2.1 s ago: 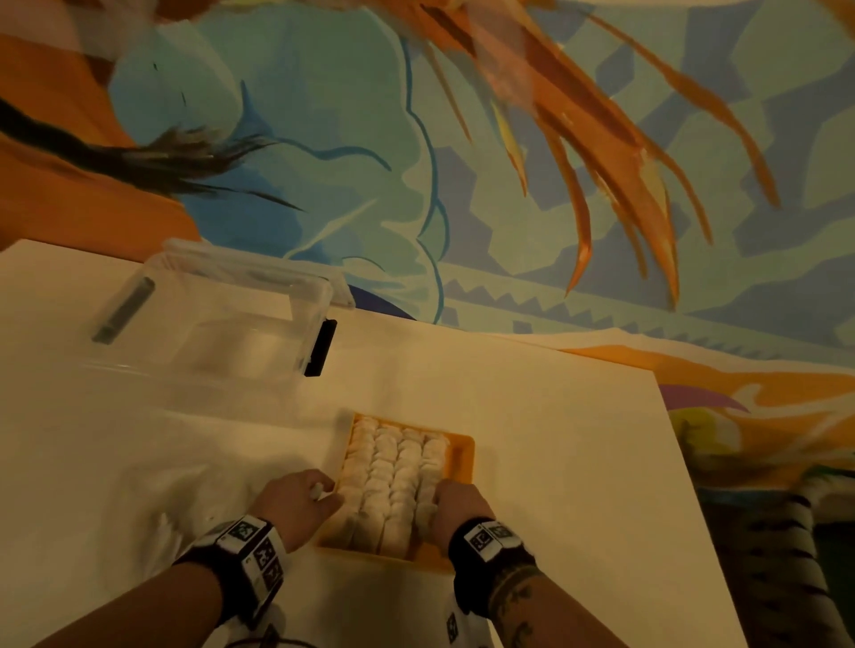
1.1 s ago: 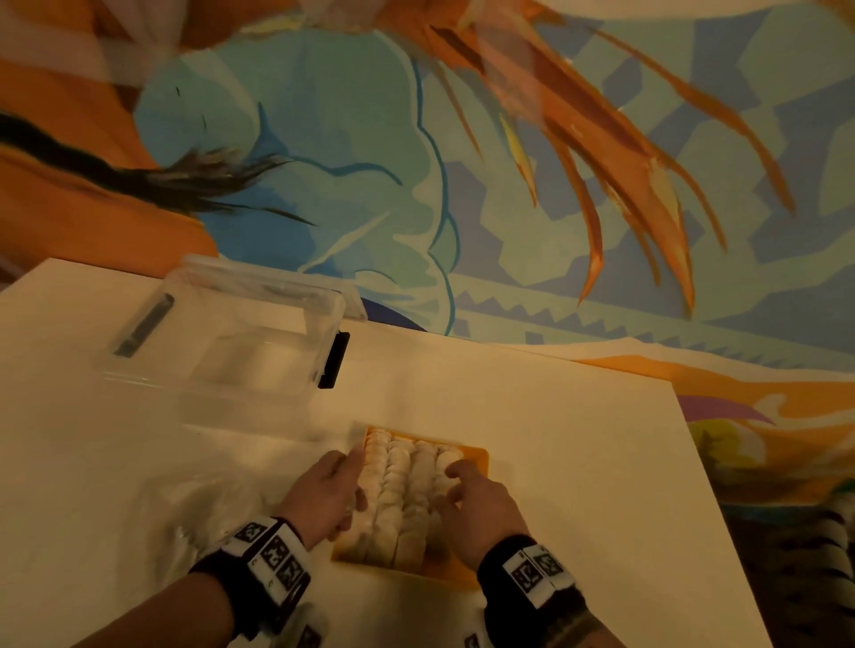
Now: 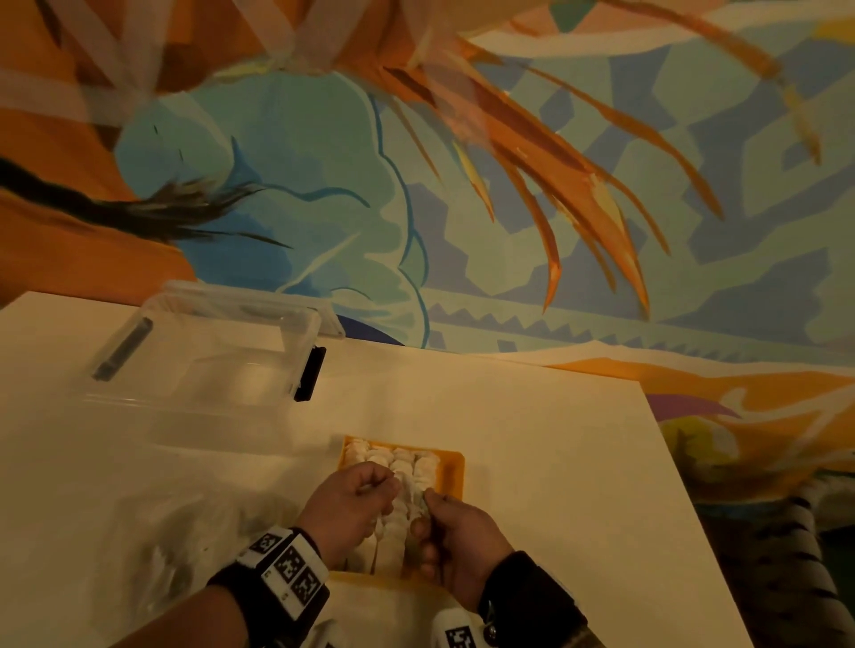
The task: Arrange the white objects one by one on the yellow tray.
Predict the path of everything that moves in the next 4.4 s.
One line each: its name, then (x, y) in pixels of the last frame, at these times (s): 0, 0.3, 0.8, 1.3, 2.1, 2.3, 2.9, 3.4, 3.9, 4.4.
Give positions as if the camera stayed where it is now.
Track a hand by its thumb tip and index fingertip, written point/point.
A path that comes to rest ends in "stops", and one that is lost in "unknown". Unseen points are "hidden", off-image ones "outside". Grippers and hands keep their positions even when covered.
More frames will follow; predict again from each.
white dumpling-shaped piece: (412, 496) (416, 504) (438, 537) (418, 537) hidden hidden hidden hidden hidden hidden
white dumpling-shaped piece: hidden hidden hidden hidden (380, 522) (393, 531) (418, 514) (441, 505) (423, 551) (415, 549)
left hand: (395, 479)/(396, 492) (410, 503)/(405, 512) (358, 486)/(343, 471) (335, 528)/(321, 517) (376, 458)/(388, 469) (388, 461)/(407, 488) (417, 475)/(419, 503) (428, 513)/(433, 523) (342, 509)/(320, 479) (341, 515)/(324, 486)
right hand: (426, 490)/(415, 505) (412, 511)/(411, 489) (446, 527)/(444, 527) (425, 538)/(432, 517) (373, 538)/(382, 503) (399, 524)/(400, 523) (418, 519)/(421, 514) (442, 515)/(444, 517) (435, 546)/(428, 536) (411, 545)/(426, 537)

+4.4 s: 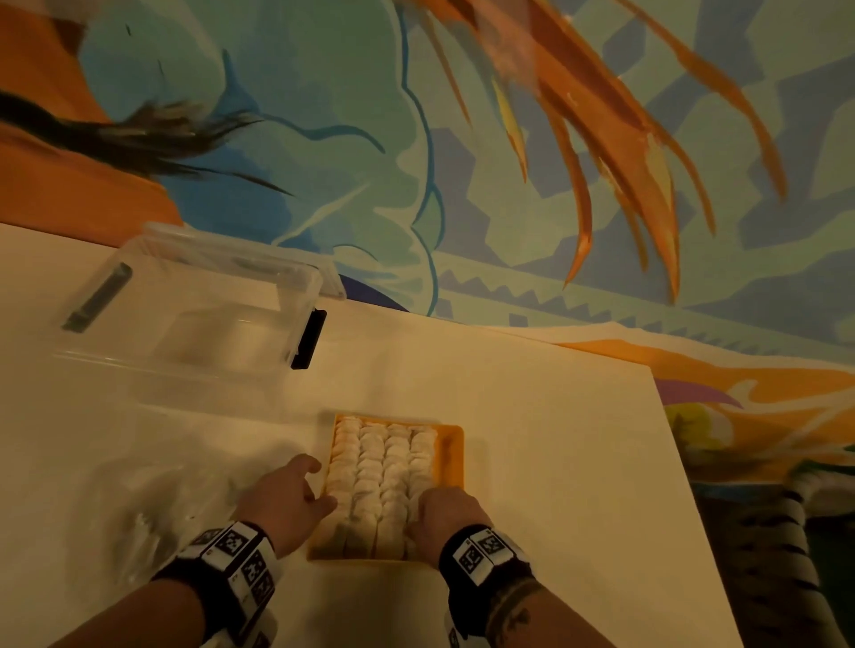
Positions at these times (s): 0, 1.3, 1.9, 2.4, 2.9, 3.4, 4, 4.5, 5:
white dumpling-shaped piece: hidden (420, 490) (438, 485) (427, 494) (446, 440) (443, 447) (448, 440) stops
left hand: (339, 493)/(320, 460) (427, 446)/(424, 428) (445, 489)/(438, 484) (435, 514)/(441, 481) (340, 475)/(328, 429) (343, 468)/(339, 429) (334, 465)/(330, 423) (323, 462)/(322, 436) (140, 579)/(160, 520)
right hand: (410, 526)/(425, 517) (417, 507)/(441, 488) (435, 507)/(460, 511) (437, 515)/(440, 498) (454, 428)/(456, 428) (452, 433)/(458, 437) (458, 479)/(465, 458) (452, 476)/(476, 446) (263, 586)/(313, 518)

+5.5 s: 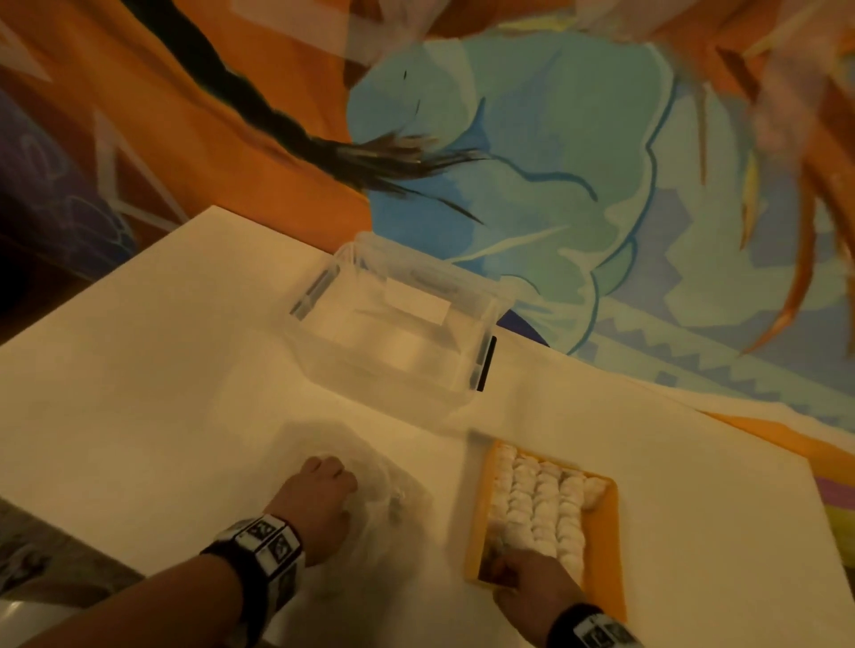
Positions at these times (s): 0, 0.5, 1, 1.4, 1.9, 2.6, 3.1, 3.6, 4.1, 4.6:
clear plastic bag: (363, 508) (375, 508) (360, 523) (355, 514) (355, 512) (350, 515) (349, 518) (378, 513) stops
handful of white pieces: hidden hidden (355, 472) (335, 500) (330, 503) (319, 506) (311, 465) (399, 465) (504, 473) (568, 515)
white dumpling-shaped piece: hidden hidden hidden hidden hidden hidden hidden (427, 451) (549, 492) (602, 524)
left hand: (348, 506)/(357, 477) (395, 503)/(396, 469) (361, 484)/(345, 479) (334, 507)/(349, 488) (331, 507)/(334, 497) (325, 515)/(314, 492) (332, 459)/(328, 470) (434, 463)/(433, 466) (541, 518)/(531, 503) (599, 538)/(590, 530)
right hand: (495, 591)/(483, 581) (424, 516)/(419, 509) (409, 510)/(407, 504) (402, 519)/(407, 511) (407, 545)/(409, 527) (409, 545)/(412, 538) (403, 536)/(410, 534) (418, 447)/(421, 456) (568, 484)/(560, 490) (617, 520)/(605, 514)

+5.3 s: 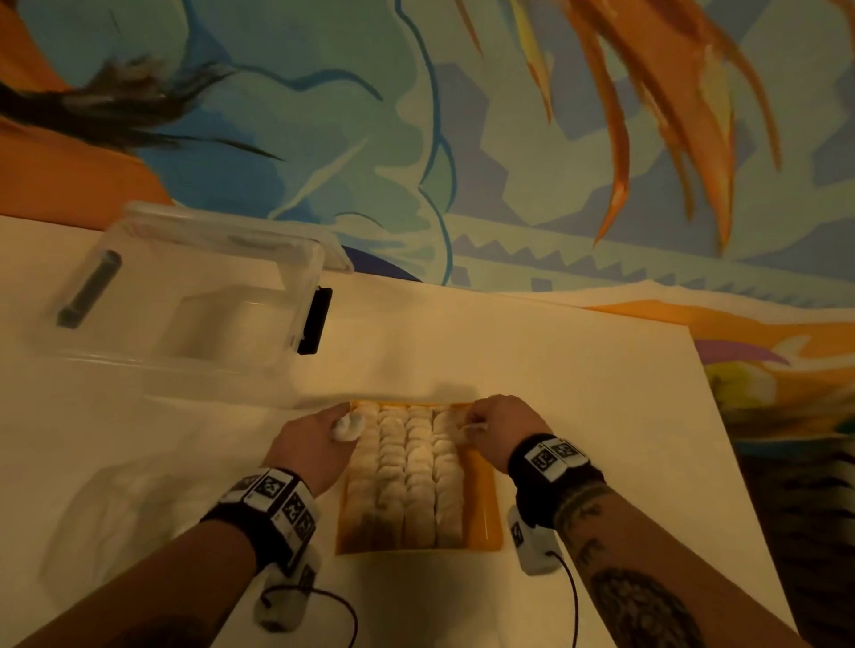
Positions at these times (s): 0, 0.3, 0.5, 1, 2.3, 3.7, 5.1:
handful of white pieces: (350, 426) (348, 424) (349, 422) (417, 449) (342, 436) (446, 455) (362, 431)
white dumpling-shaped piece: hidden hidden hidden (431, 442) (475, 430) hidden hidden
white dumpling-shaped piece: hidden hidden hidden hidden hidden (461, 461) (502, 437)
left hand: (362, 415)/(355, 409) (360, 414)/(356, 406) (362, 419)/(352, 396) (452, 477)/(453, 455) (368, 436)/(350, 436) (504, 491)/(478, 450) (390, 436)/(369, 431)
right hand: (470, 425)/(465, 423) (470, 422)/(471, 416) (481, 424)/(478, 413) (431, 455)/(423, 432) (481, 413)/(482, 410) (471, 446)/(469, 454) (514, 430)/(515, 433)

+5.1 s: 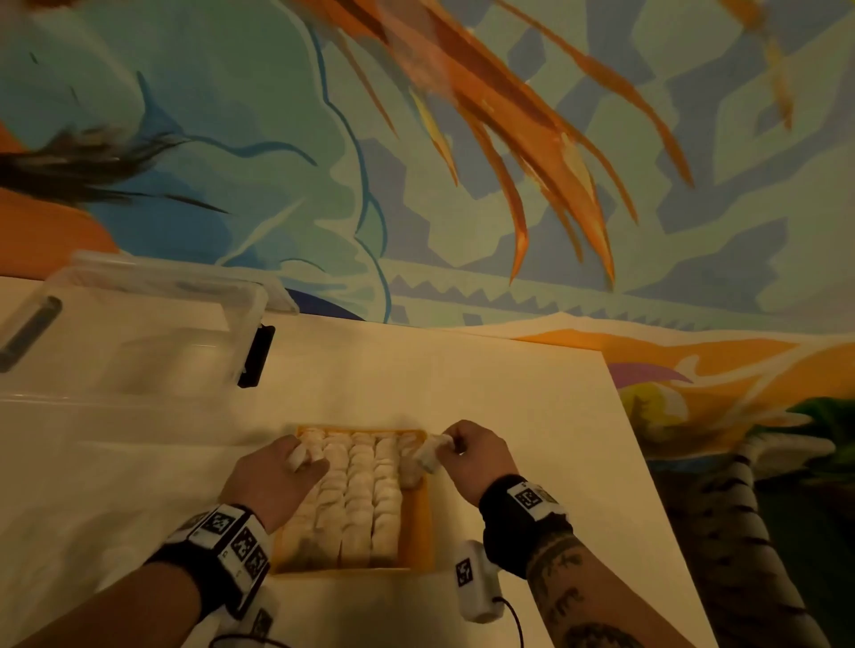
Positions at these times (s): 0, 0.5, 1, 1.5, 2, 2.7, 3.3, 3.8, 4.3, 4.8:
handful of white pieces: (301, 456) (281, 468) (280, 465) (372, 480) (399, 484) (315, 484) (314, 484) hidden hidden hidden
white dumpling-shaped piece: (430, 452) (408, 467) (408, 467) hidden hidden hidden hidden hidden hidden hidden
white dumpling-shaped piece: hidden hidden hidden (383, 473) (423, 450) (410, 473) (408, 472) hidden hidden hidden
white dumpling-shaped piece: hidden hidden hidden hidden hidden hidden hidden (373, 470) (410, 480) (396, 482)
left hand: (327, 458)/(308, 456) (303, 480)/(279, 479) (306, 473)/(280, 472) (404, 505)/(392, 471) (407, 487)/(406, 496) (323, 475)/(314, 481) (323, 479)/(316, 498) (372, 459)/(372, 473) (393, 468)/(402, 465) (386, 481)/(394, 475)
right hand: (441, 444)/(441, 446) (410, 471)/(416, 472) (419, 465)/(421, 440) (382, 472)/(387, 475) (435, 454)/(440, 473) (415, 474)/(422, 470) (421, 495)/(425, 449) (390, 465)/(381, 462) (423, 484)/(417, 457) (391, 494)/(389, 456)

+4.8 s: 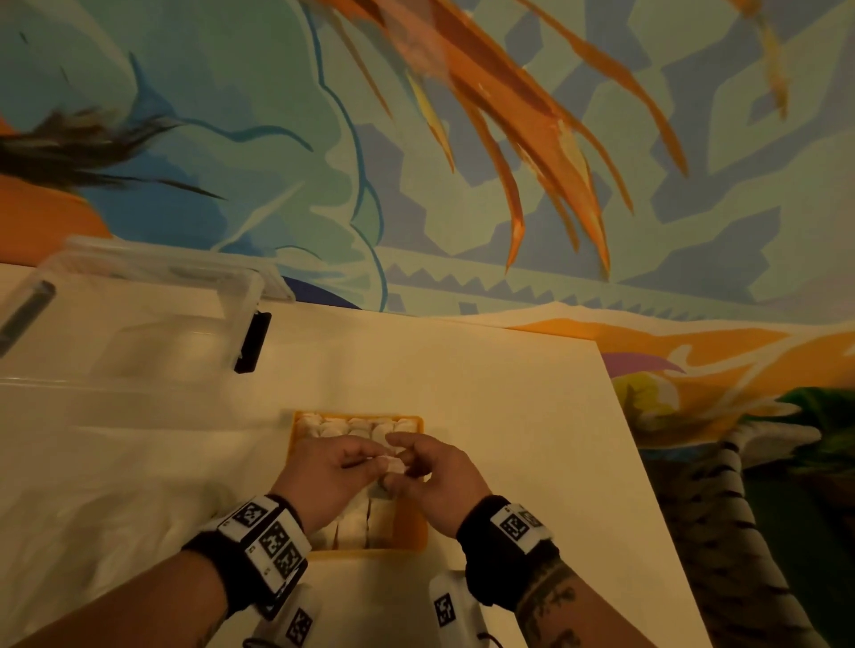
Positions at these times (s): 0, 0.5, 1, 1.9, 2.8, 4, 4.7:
white dumpling-shaped piece: hidden hidden hidden (372, 452) (398, 452) (384, 471) hidden
white dumpling-shaped piece: hidden hidden hidden hidden hidden (323, 475) (384, 469)
left hand: (382, 464)/(390, 458) (314, 445)/(319, 448) (315, 449)/(315, 454) (342, 410)/(366, 416) (387, 462)/(386, 453) (320, 453)/(323, 436) (377, 488)/(381, 473)
right hand: (387, 476)/(385, 439) (408, 466)/(408, 459) (404, 480)/(407, 458) (384, 451)/(387, 443) (396, 448)/(397, 445) (382, 476)/(373, 444) (389, 464)/(386, 456)

